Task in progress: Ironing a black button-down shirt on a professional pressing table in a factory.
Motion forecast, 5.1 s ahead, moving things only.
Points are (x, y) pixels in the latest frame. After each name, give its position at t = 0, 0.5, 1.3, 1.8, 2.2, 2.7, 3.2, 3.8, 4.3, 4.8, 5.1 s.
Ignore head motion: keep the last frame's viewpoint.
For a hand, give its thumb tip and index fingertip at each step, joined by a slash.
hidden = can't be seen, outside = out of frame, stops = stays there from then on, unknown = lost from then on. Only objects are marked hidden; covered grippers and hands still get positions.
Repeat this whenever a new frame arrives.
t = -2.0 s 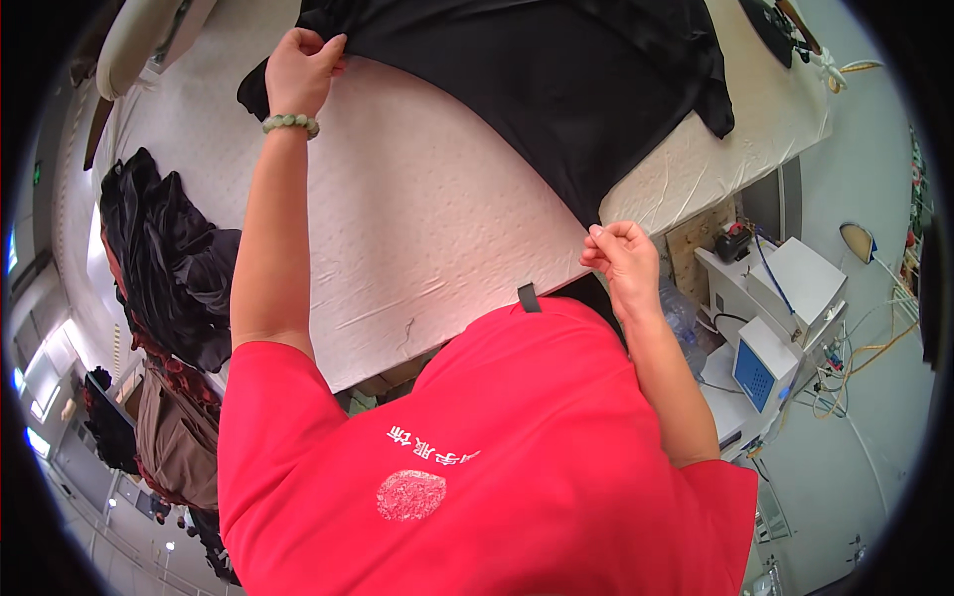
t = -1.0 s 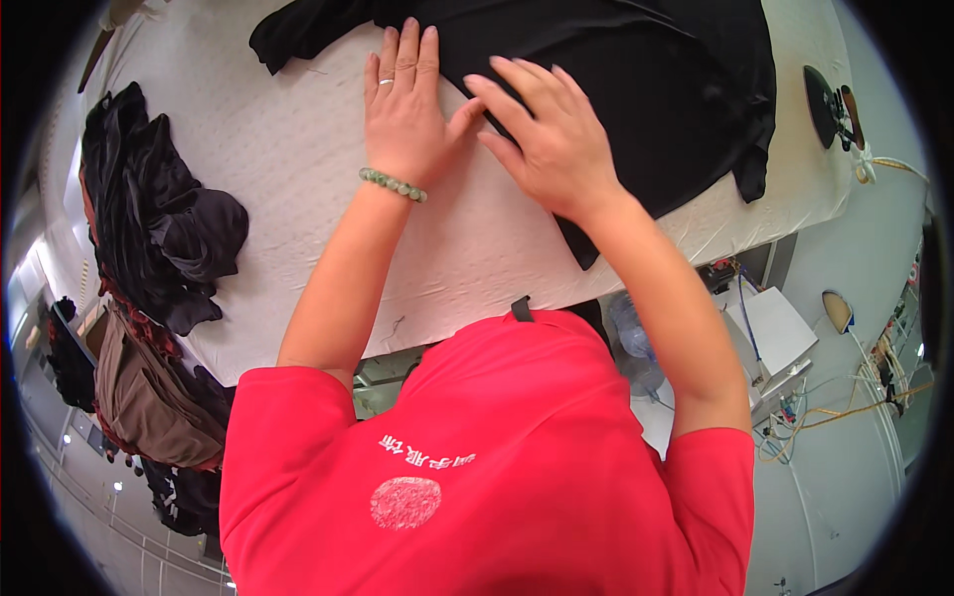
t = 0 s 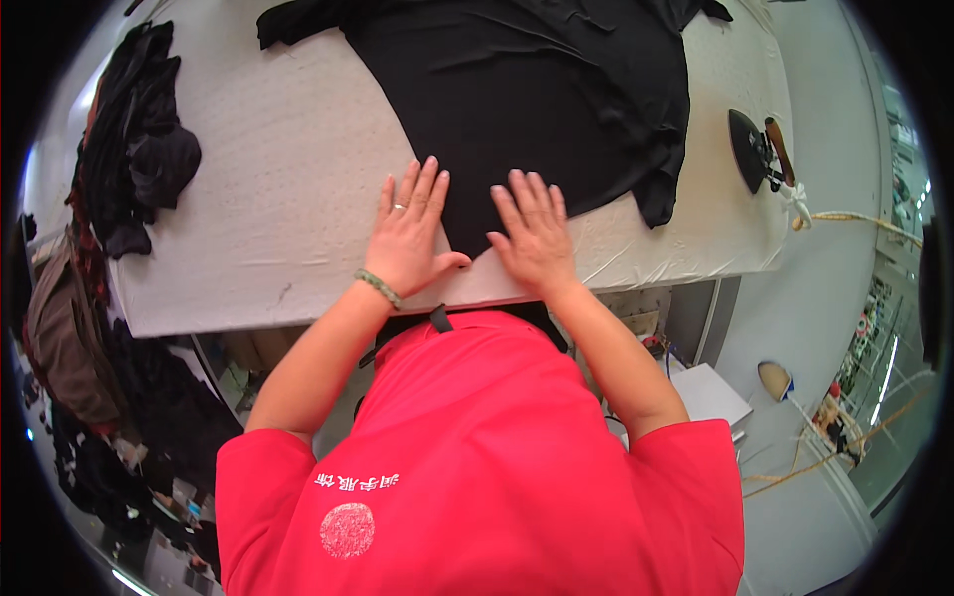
black shirt: (537, 82) (529, 79) (529, 79) (529, 79) (529, 79) (529, 79) (529, 79) (544, 68) (546, 54) (556, 90) (554, 99)
steam iron with wooden handle: (756, 152) (754, 145) (569, 181) (386, 77) (478, 220) (511, 227) (592, 253) (727, 200) (736, 199) stops
left hand: (464, 252)/(443, 169) (466, 267)/(454, 230) (282, 193)/(258, 183) (277, 188)/(255, 175) (276, 189)/(254, 175) (273, 189)/(253, 173) (306, 215)/(287, 197) (456, 201)/(432, 198) (377, 179)/(379, 185) (368, 243)/(360, 251) (372, 231)/(355, 241)
right hand: (493, 237)/(494, 193) (753, 133)/(780, 120) (579, 155)/(596, 168) (363, 39)/(412, 55) (483, 231)/(505, 189) (515, 244)/(545, 193) (611, 269)/(621, 227) (737, 180)/(745, 181) (656, 180)/(664, 157) (697, 222)/(697, 209) (685, 229)/(689, 209)

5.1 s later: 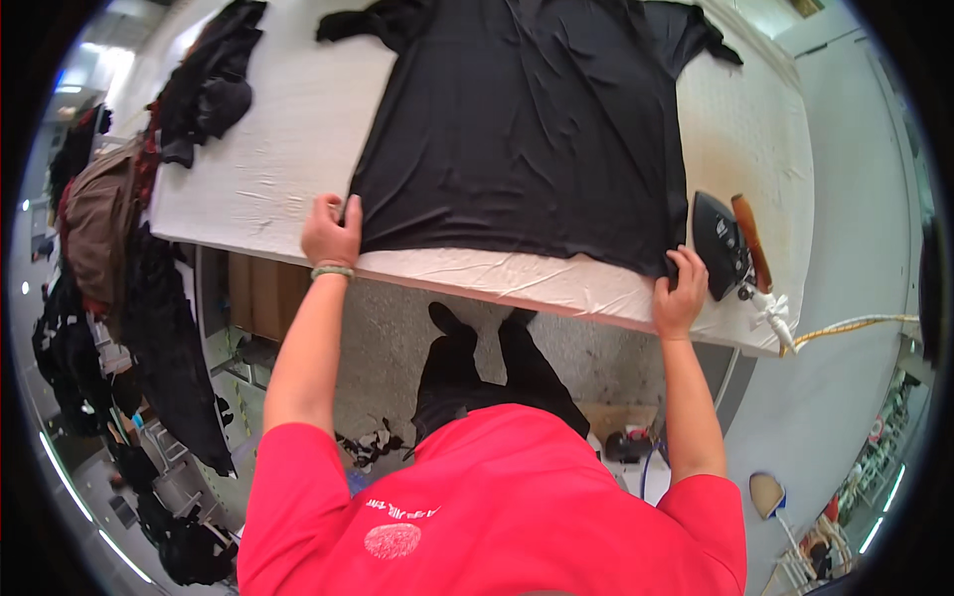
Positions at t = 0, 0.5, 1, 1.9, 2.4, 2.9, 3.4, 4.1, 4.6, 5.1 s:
black shirt: (529, 112) (505, 203) (649, 242) (625, 227) (526, 194) (524, 116) (514, 156) (473, 118) (455, 144) (502, 112)
steam iron with wooden handle: (727, 246) (727, 246) (727, 246) (727, 246) (727, 246) (727, 246) (727, 246) (602, 168) (441, 77) (707, 215)
left hand: (352, 199)/(338, 204) (356, 188)/(342, 199) (350, 178)/(334, 194) (348, 182)/(335, 189) (348, 184)/(337, 198) (338, 180)/(338, 197) (330, 246)/(319, 244) (341, 164)/(352, 167) (341, 174)/(348, 175) (379, 108)/(374, 81)
right hand: (669, 278)/(672, 252) (695, 265)/(696, 243) (707, 249)/(719, 237) (700, 254)/(708, 243) (693, 260)/(699, 245) (696, 265)/(696, 248) (707, 323)/(706, 302) (627, 154)/(646, 183) (434, 74)/(468, 86) (716, 213)/(728, 222)

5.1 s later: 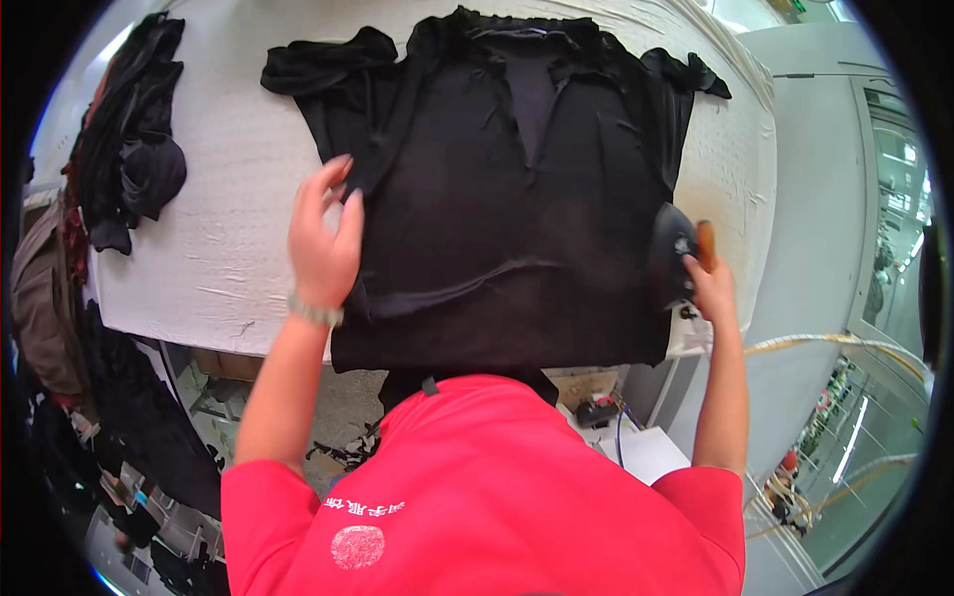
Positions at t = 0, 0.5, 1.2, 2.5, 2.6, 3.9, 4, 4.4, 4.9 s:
black shirt: (507, 201) (518, 200) (588, 217) (500, 215) (497, 214) (501, 210) (493, 209) (480, 222) (471, 218)
steam iron with wooden handle: (680, 256) (717, 243) stops
left hand: (357, 198)/(343, 159) (413, 113)/(354, 82) unknown
right hand: (689, 258)/(697, 260) (645, 99)/(647, 71) (851, 96)/(836, 82) (681, 316)/(679, 308) (679, 321)/(677, 313) (648, 182)/(673, 154) (632, 148)/(660, 129) (661, 149)/(668, 143) (617, 168)/(626, 157)

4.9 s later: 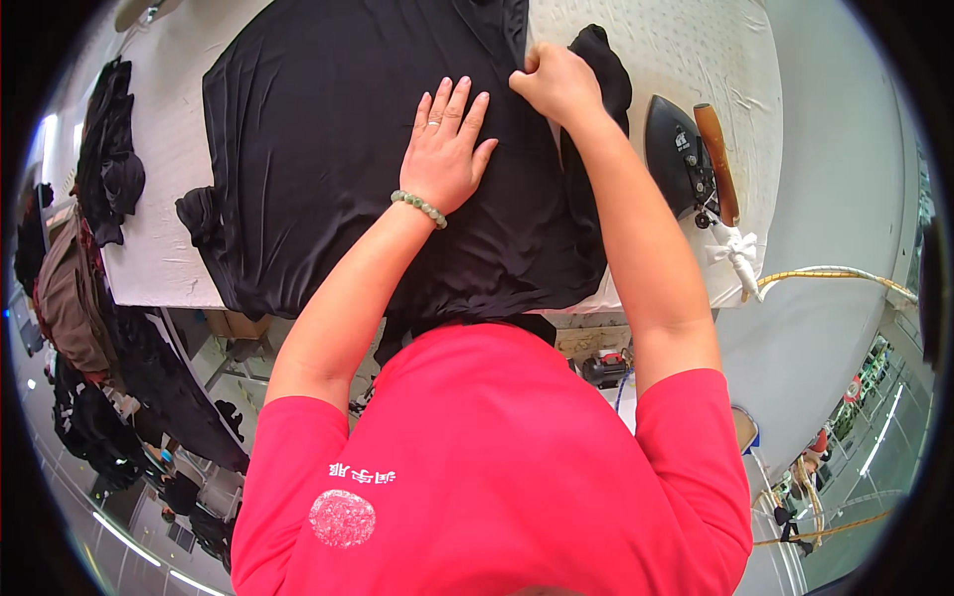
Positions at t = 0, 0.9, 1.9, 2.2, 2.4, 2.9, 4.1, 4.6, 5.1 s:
black shirt: (395, 156) (400, 159) (400, 159) (400, 159) (400, 159) (378, 193) (397, 158) (324, 183) (247, 454)
steam iron with wooden handle: (686, 156) (684, 154) (508, 93) (484, 140) (476, 126) (441, 136) (705, 162) (697, 234) hidden
right hand: (519, 71)/(538, 59) (663, 127)/(683, 97) (517, 81)/(535, 55) (481, 128)/(496, 105) (468, 114)/(481, 91) (425, 131)/(423, 94) (682, 188)/(720, 167) (577, 173)/(568, 187) (127, 378)/(133, 377)

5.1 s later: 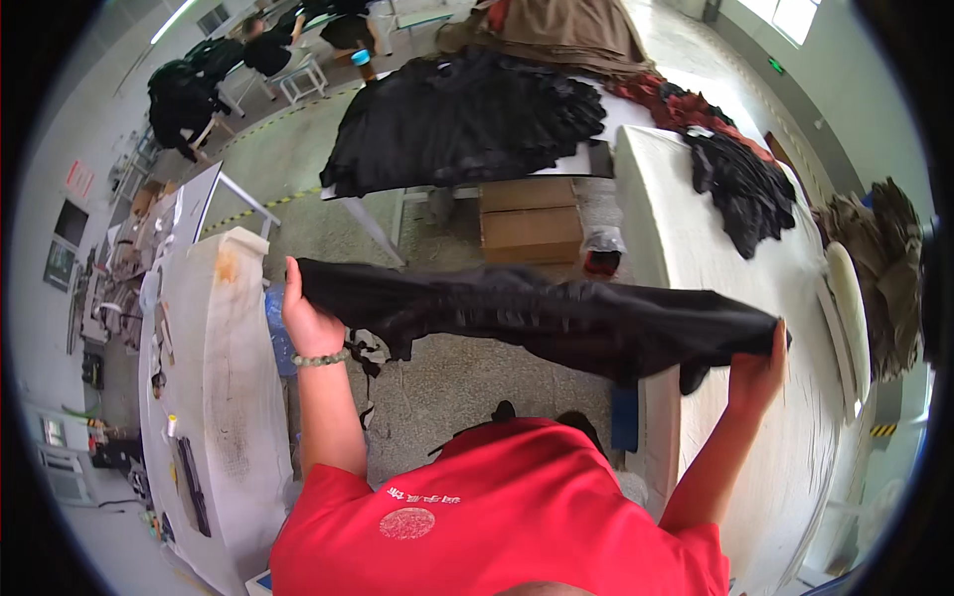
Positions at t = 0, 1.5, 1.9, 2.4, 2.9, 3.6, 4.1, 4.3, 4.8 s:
black shirt: (537, 316) (443, 115) (457, 112) (459, 127) (473, 109) (473, 109) hidden hidden hidden
left hand: (288, 259)/(311, 255) (342, 76)/(345, 86) (399, 81)/(392, 74) (395, 176)/(398, 169) (463, 120)/(464, 123) (499, 320)/(502, 321) (600, 464)/(601, 460) (644, 575)/(649, 578) (654, 592)/outside
right hand: (779, 327)/(765, 316) (554, 49)/(554, 55) (519, 58)/(534, 52) (521, 162)/(526, 153) (512, 178)/(526, 175) (412, 393)/(415, 392) (510, 516)/(515, 515) outside outside

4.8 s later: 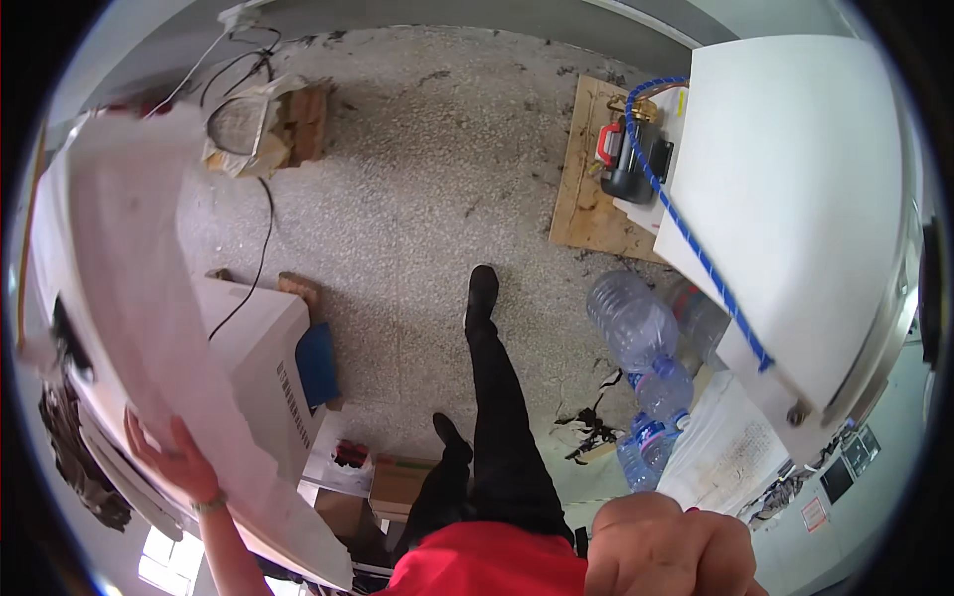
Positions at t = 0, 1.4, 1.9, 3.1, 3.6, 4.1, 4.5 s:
left hand: (171, 420)/(132, 410) (84, 419)/(189, 427) (54, 339)/(154, 345) (180, 409)/(130, 377) (188, 400)/(145, 366) (207, 460)/(167, 436) (232, 445)/(241, 440)
right hand: outside (519, 411)/(522, 424) (498, 394)/(498, 401) (508, 227)/(528, 213) (506, 218)/(526, 202) (235, 499)/(221, 471) (289, 494)/(302, 476)

